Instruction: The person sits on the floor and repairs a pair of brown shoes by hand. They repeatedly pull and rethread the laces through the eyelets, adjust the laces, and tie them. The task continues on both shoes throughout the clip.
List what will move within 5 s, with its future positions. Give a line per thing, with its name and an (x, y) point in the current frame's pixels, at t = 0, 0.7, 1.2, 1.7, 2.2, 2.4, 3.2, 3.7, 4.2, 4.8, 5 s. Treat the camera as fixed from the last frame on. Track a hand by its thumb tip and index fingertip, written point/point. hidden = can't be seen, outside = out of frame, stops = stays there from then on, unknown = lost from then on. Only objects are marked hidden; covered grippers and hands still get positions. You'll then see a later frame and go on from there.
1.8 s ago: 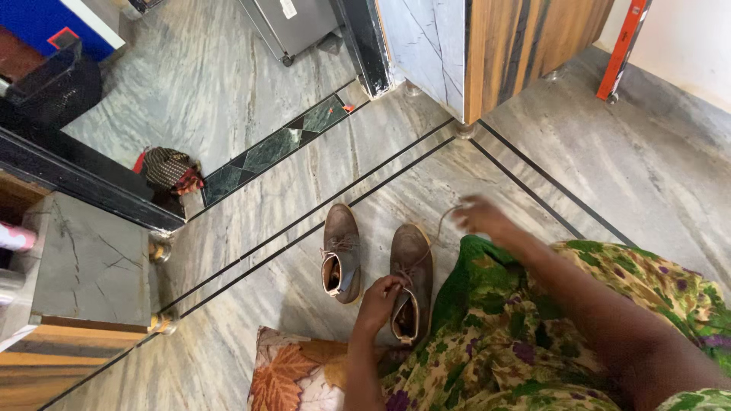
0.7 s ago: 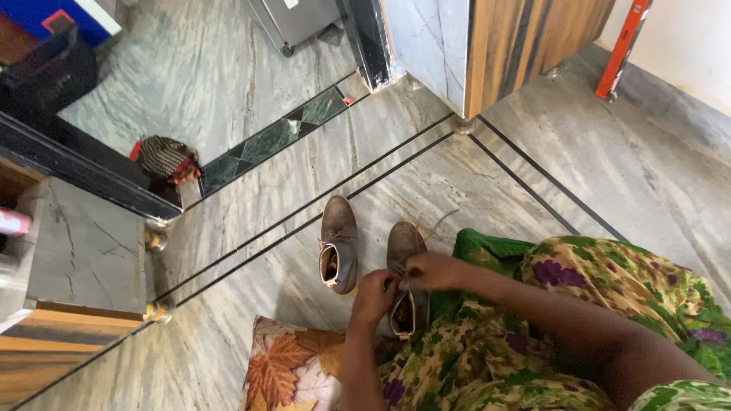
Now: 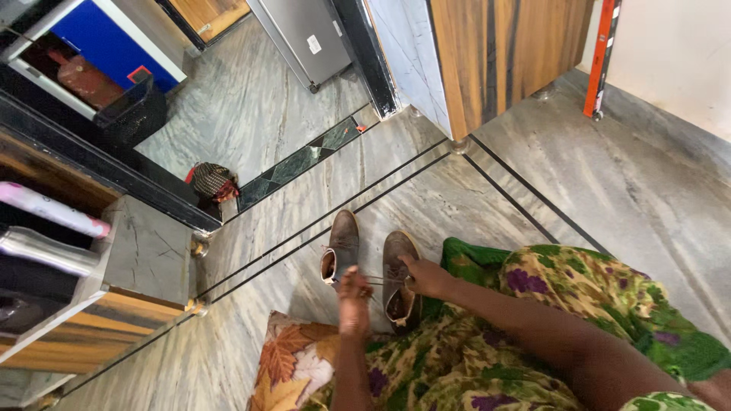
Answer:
brown leather shoe: (401, 277) (400, 272) (403, 266) (392, 260) (394, 269) stops
brown shoelace: (383, 281) (370, 261) (381, 263) (391, 238) (390, 266) (390, 275) (384, 273) (410, 269) (387, 274) (393, 250) (421, 240)
left hand: (355, 278)/(353, 271) (337, 249)/(332, 239) (365, 268)/(355, 270) (389, 265)/(370, 258) (393, 286)/(381, 278) (376, 293)/(377, 286) (379, 292)/(373, 277) (380, 288)/(377, 282) (382, 285)/(376, 281) (377, 283)/(372, 279) (376, 281)/(370, 272)
right hand: (408, 283)/(401, 255) (408, 283)/(414, 281) (403, 272)/(403, 262) (410, 189)/(408, 196) (399, 267)/(398, 260) (407, 295)/(389, 263) (390, 265)/(392, 270) (425, 225)/(425, 218) (407, 284)/(397, 276) (419, 203)/(406, 206) (440, 174)/(439, 175)

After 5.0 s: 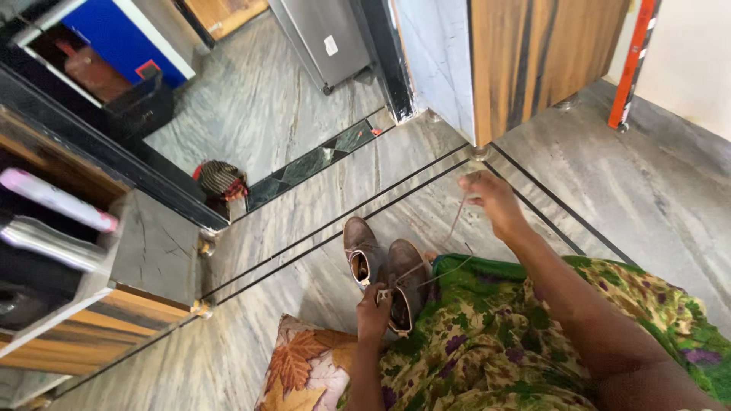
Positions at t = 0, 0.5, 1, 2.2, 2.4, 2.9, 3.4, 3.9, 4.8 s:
brown leather shoe: (407, 284) (403, 285) (407, 285) (406, 285) (405, 283) (406, 282) (408, 282) (409, 289) (419, 295)
brown shoelace: (440, 251) (452, 265) (464, 258) (462, 260) (463, 259) (457, 259) (401, 268) (404, 274) (400, 283)
left hand: (387, 293)/(381, 284) (388, 300)/(385, 295) (401, 294)/(398, 286) (402, 295)/(407, 278) (403, 295)/(407, 287) (403, 285)/(403, 282) (396, 271)/(397, 267) (404, 310)/(404, 299) (404, 311)/(402, 310)
right hand: (463, 184)/(460, 185) (414, 291)/(416, 283) (418, 295)/(416, 280) (418, 296)/(416, 283) (418, 295)/(414, 283) (416, 294)/(411, 278) (398, 270)/(402, 282) (385, 259)/(376, 266) (374, 271)/(378, 282)

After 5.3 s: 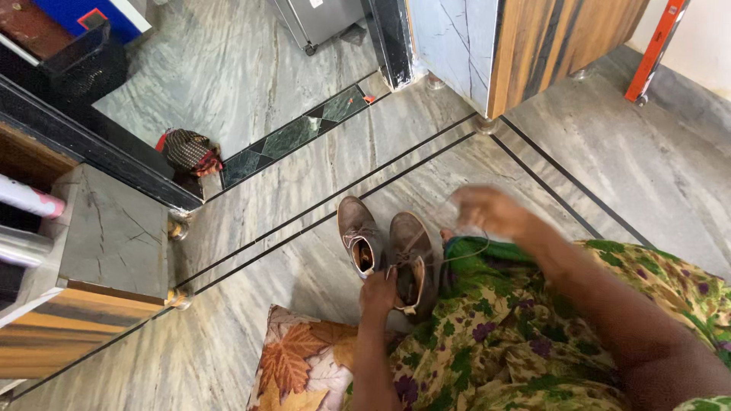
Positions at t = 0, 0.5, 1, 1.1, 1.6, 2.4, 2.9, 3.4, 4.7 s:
brown leather shoe: (411, 265) (409, 261) (413, 262) (415, 264) (418, 268) (413, 262) (415, 262) (408, 276) (396, 272)
brown shoelace: (448, 256) (461, 244) (468, 229) (470, 231) (405, 279) (407, 263) (413, 247) (414, 294) (414, 294)
left hand: (394, 272)/(391, 283) (391, 267)/(385, 277) (401, 268)/(395, 295) (402, 269)/(397, 292) (399, 277)/(396, 279) (396, 275)/(396, 264) (398, 272)/(393, 266) (397, 266)/(389, 271) (376, 275)/(375, 271)
right hand: (456, 196)/(447, 203) (456, 172)/(461, 163) (427, 269)/(422, 259) (422, 266)/(424, 265) (403, 220)/(390, 214) (415, 275)/(412, 254) (426, 237)/(428, 231) (462, 258)/(462, 246) (450, 205)/(449, 199)

